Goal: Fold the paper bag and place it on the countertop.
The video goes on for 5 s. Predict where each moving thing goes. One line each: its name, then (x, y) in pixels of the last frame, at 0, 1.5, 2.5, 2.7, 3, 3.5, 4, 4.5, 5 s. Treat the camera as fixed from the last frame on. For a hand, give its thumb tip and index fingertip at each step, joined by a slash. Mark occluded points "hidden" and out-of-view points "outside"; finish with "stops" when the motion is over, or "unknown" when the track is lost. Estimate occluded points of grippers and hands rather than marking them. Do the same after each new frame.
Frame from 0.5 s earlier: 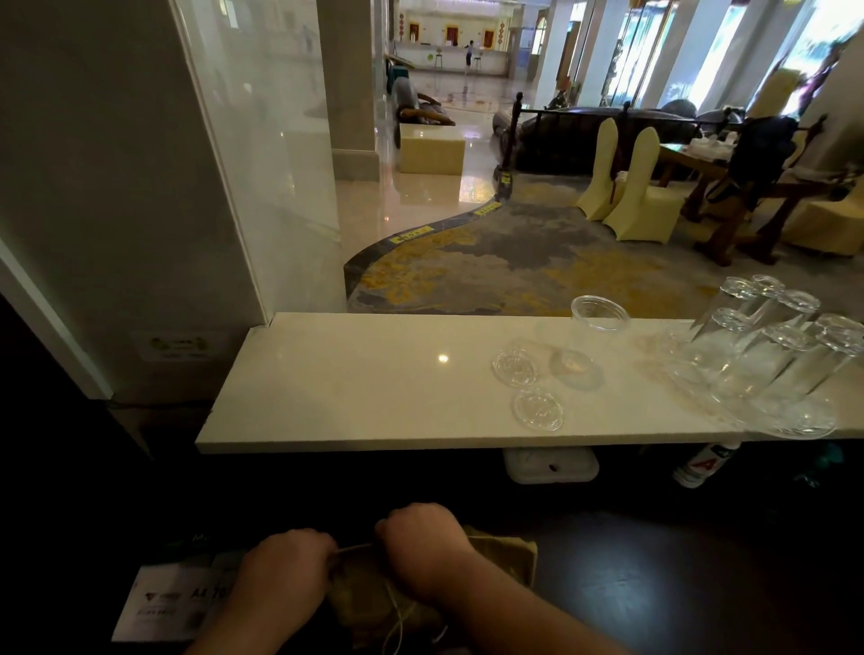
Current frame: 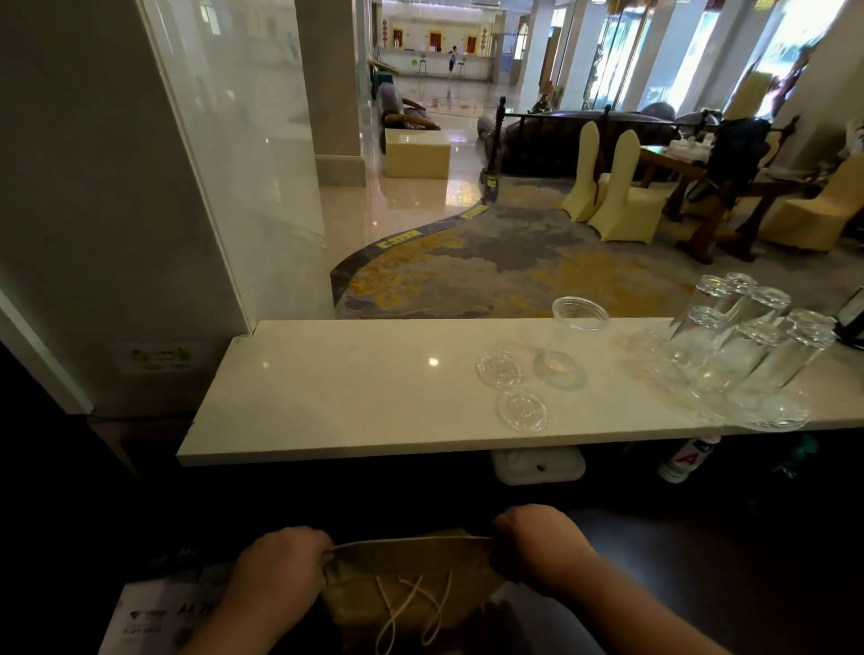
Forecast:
brown paper bag with string handles: (409, 594) (426, 432) (416, 319) (412, 309) (402, 308) (389, 316) (386, 330) stops
left hand: (334, 547)/(323, 571) (325, 365)/(324, 381) (314, 253)/(305, 272) (313, 247)/(307, 266) (310, 251)/(304, 267) (304, 267)/(298, 282) (305, 284)/(302, 296) (328, 296)/(322, 284) (354, 289)/(335, 241)
right hand: (505, 554)/(506, 546) (544, 375)/(531, 384) (528, 255)/(525, 266) (517, 251)/(514, 259) (497, 262)/(498, 269) (475, 272)/(474, 279) (468, 284)/(467, 290) (460, 294)/(460, 292) (442, 284)/(442, 245)

